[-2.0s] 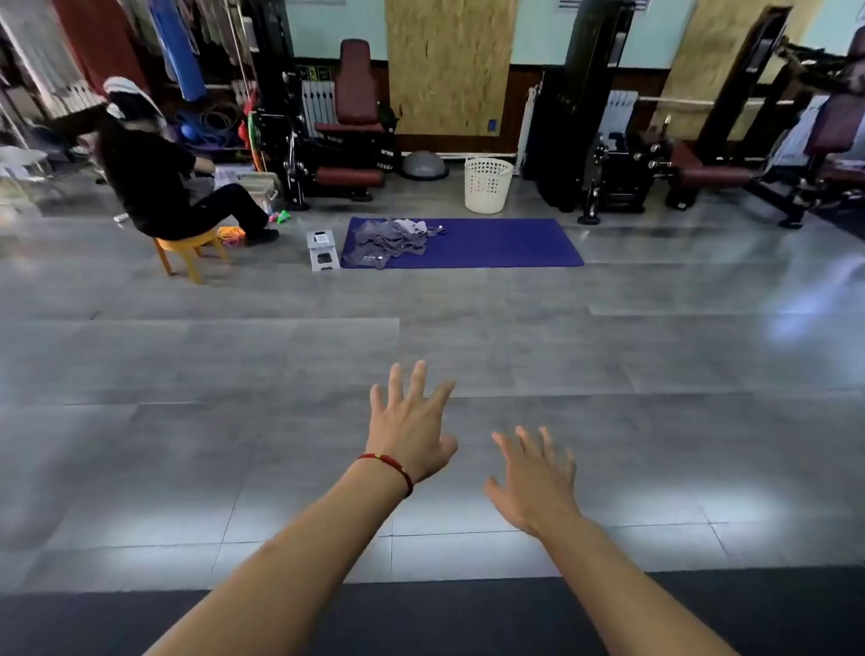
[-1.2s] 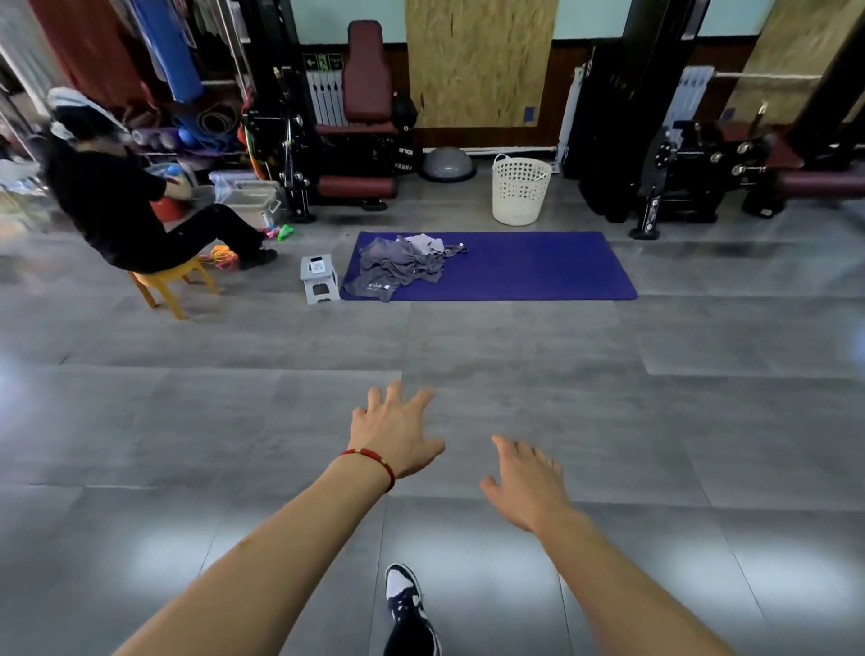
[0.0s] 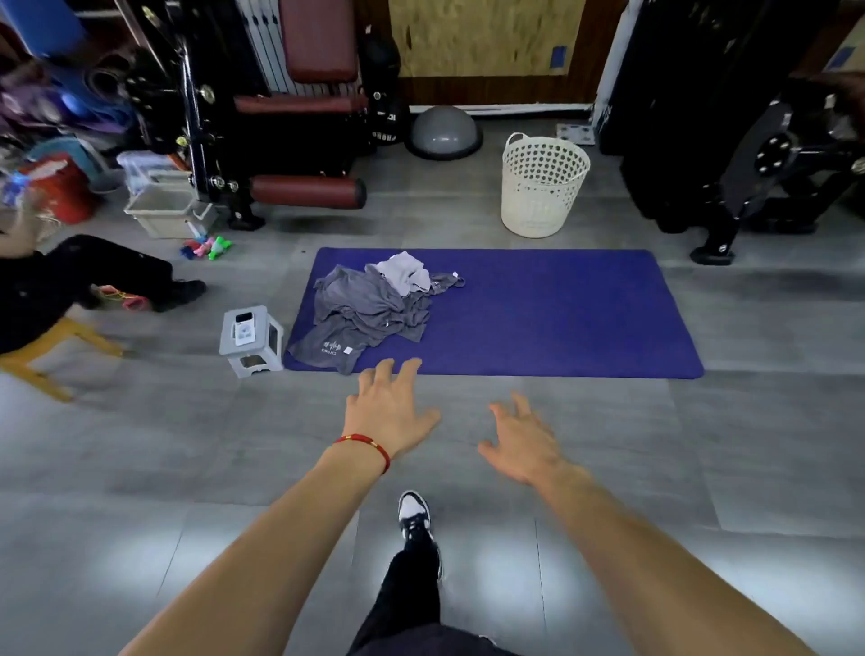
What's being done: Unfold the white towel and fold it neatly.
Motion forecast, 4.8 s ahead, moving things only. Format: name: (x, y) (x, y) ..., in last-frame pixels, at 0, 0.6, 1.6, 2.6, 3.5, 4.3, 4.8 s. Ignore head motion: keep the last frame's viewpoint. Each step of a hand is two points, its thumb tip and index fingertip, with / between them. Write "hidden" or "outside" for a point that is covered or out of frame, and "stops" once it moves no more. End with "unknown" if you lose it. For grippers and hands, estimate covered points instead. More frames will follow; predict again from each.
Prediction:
white towel: (403, 273) (403, 273) (403, 273) (459, 285) (469, 303) (488, 294) (467, 292)
left hand: (434, 411)/(414, 358) (458, 251)/(449, 234) (453, 297)/(445, 287) (480, 266)/(480, 263) (455, 291)/(457, 291) (516, 266)/(514, 269) (475, 242)/(476, 244)
right hand: (482, 443)/(493, 408) (506, 290)/(516, 280) (475, 306)/(473, 298) (489, 274)/(486, 271) (511, 317)/(508, 310) (519, 268)/(524, 261) (500, 285)/(502, 284)

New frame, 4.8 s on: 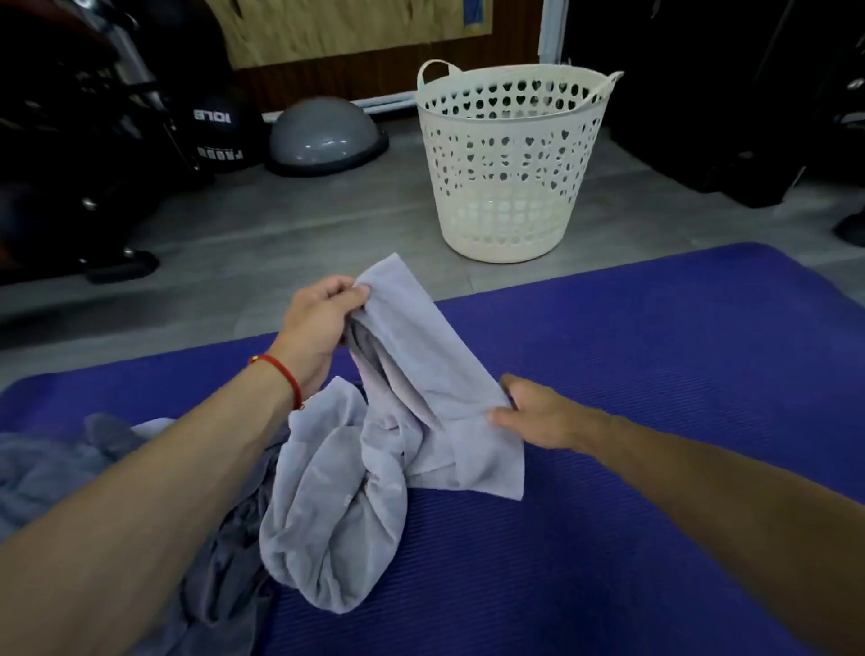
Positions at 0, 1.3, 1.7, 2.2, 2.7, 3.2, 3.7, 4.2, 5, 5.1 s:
white towel: (392, 440) (365, 433) (350, 449) (506, 345) (638, 434) (765, 430) (777, 433) (692, 446) (616, 446) (606, 452)
dark gray towel: (230, 568) (230, 568) (230, 568) (230, 568) (230, 568) (230, 568) (230, 568) (230, 568) (279, 442) (279, 443)
left hand: (368, 288)/(372, 295) (337, 277)/(342, 270) (248, 312)/(252, 311) (362, 166)/(362, 164) (570, 279)/(574, 280) (700, 297)/(694, 304) (799, 385)/(806, 356) (506, 501)/(527, 486) (359, 442)/(393, 402) (356, 444)/(390, 406)
right hand: (488, 411)/(491, 402) (474, 400)/(486, 354) (469, 429)/(464, 427) (778, 148)/(744, 173) outside outside outside (638, 540)/(616, 479) (601, 553)/(551, 498) (590, 550)/(532, 499)

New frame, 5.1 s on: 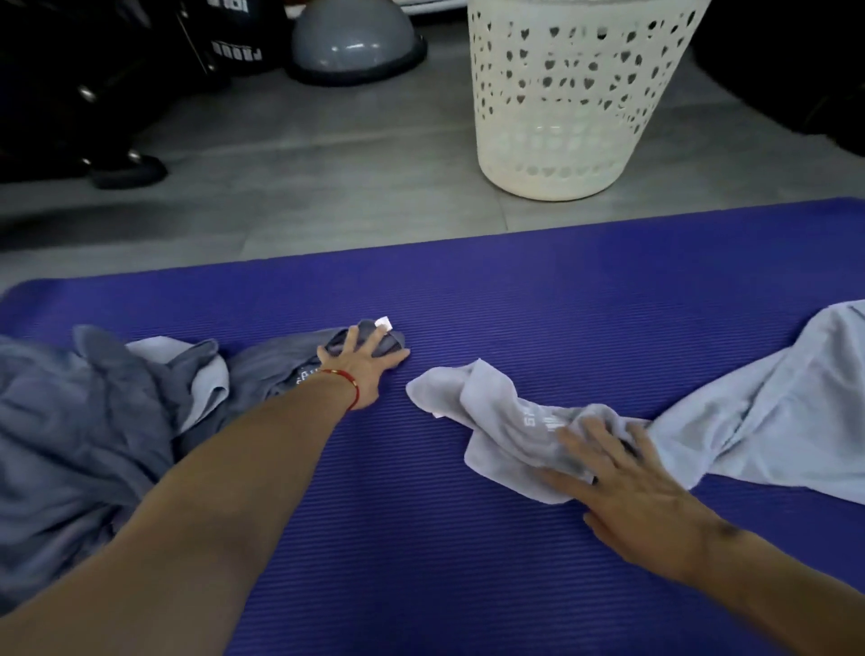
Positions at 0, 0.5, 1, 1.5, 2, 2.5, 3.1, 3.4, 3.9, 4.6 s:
white towel: (662, 433) (620, 430) (672, 423) (595, 391) (561, 472) (627, 444) (617, 434) (598, 436) (613, 439) (635, 458)
dark gray towel: (270, 379) (230, 438) (239, 436) stops
left hand: (361, 386)/(402, 349) (269, 439)/(269, 407) (451, 389)/(435, 357) (422, 467)/(420, 439) (343, 622)/(362, 604) (407, 368)/(400, 353) (402, 383)/(411, 373) (357, 376)/(353, 345) (371, 605)/(402, 577) (586, 635)/(585, 592)
right hand: (611, 530)/(551, 468) (536, 506)/(504, 423) (545, 427)/(535, 427) (509, 276)/(497, 285) (440, 426)/(392, 394) (622, 563)/(581, 518) (572, 542)/(572, 527) (577, 582)/(557, 521) (544, 576)/(530, 564) (828, 627)/(833, 648)

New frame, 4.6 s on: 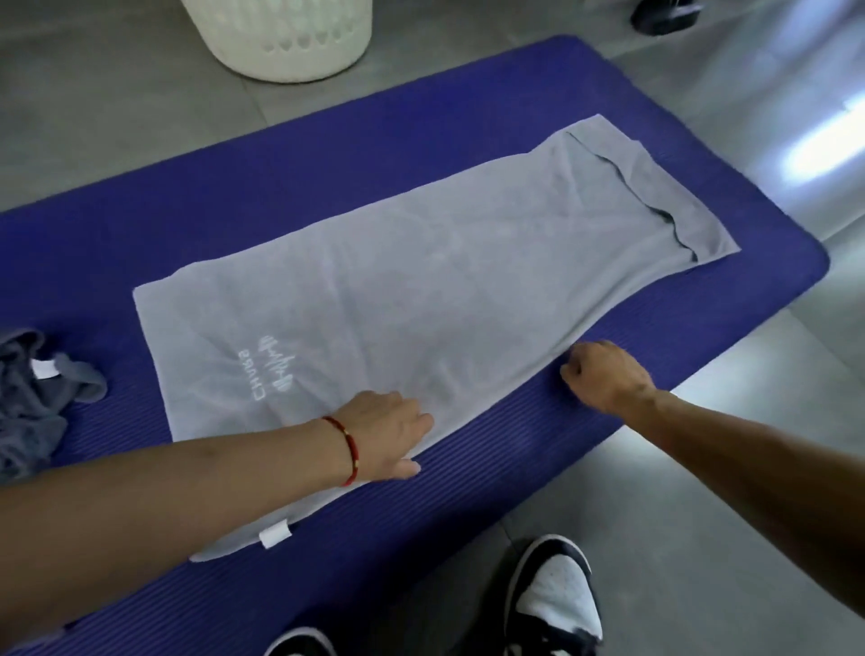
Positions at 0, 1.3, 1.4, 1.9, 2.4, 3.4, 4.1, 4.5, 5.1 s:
white towel: (426, 304) (464, 283) (471, 277) (485, 269) (446, 286) (446, 280) (423, 318) (389, 330) (395, 316)
left hand: (418, 452)/(414, 424) (526, 269)/(528, 239) (522, 272)/(525, 242) (515, 276)/(521, 244) (510, 276)/(515, 243) (512, 276)/(515, 240) (198, 307)/(200, 269) (154, 305)/(146, 295) (123, 279)/(128, 269)
right hand: (569, 366)/(575, 378) (712, 259)/(713, 286) (709, 252)/(716, 280) (667, 208)/(691, 191) (577, 121)/(572, 116) (562, 227)/(589, 204) (223, 456)/(243, 392) (211, 522)/(218, 453) (249, 462)/(262, 458)

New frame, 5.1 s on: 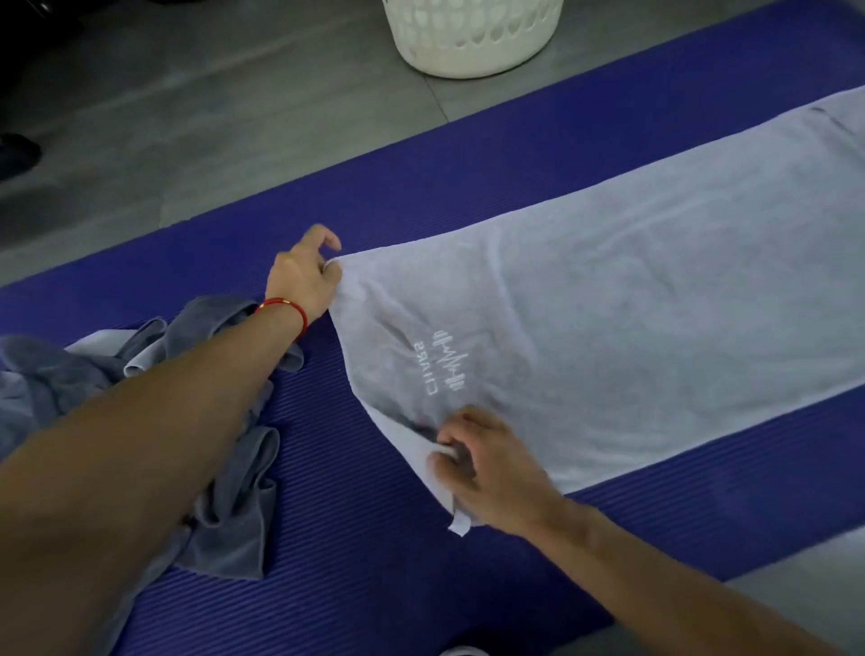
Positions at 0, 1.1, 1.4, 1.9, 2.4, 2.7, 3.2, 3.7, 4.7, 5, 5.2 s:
white towel: (595, 325) (805, 250) (841, 242) (838, 235) (841, 247) outside outside outside (564, 44) (538, 280) (550, 318)
left hand: (330, 263)/(334, 254) outside outside outside outside (761, 26)/(773, 21) outside outside (333, 71)/(335, 83) (442, 409)/(439, 418) (451, 476)/(449, 478)
right hand: (434, 458)/(443, 455) outside outside outside outside outside outside outside outside (718, 295)/(742, 322) (749, 385)/(767, 398)

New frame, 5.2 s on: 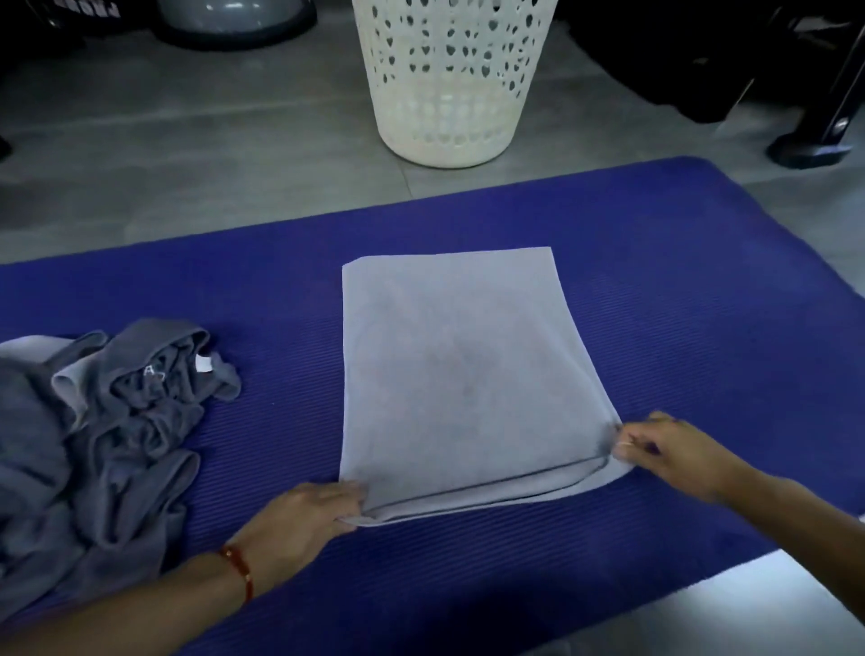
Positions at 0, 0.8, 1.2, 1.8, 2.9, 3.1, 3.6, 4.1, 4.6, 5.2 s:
white towel: (466, 379) (494, 436) (492, 431) (499, 421) (481, 406) (478, 405) (482, 390) (481, 358) (491, 478) (484, 443)
left hand: (358, 512)/(358, 515) (360, 285)/(342, 269) (373, 294)/(364, 297) (395, 305)/(386, 279) (504, 583)/(517, 514) (504, 576)/(518, 517) (419, 554)/(448, 530) (355, 384)/(353, 376) (363, 531)/(370, 536) (346, 389)/(346, 396)
right hand: (617, 455)/(629, 467) (553, 310)/(567, 290) (544, 284)/(553, 277) (543, 279)/(552, 262) (607, 557)/(574, 514) (641, 546)/(596, 514) (649, 436)/(647, 439) (661, 336)/(639, 348) (649, 471)/(658, 497) (592, 357)/(618, 381)

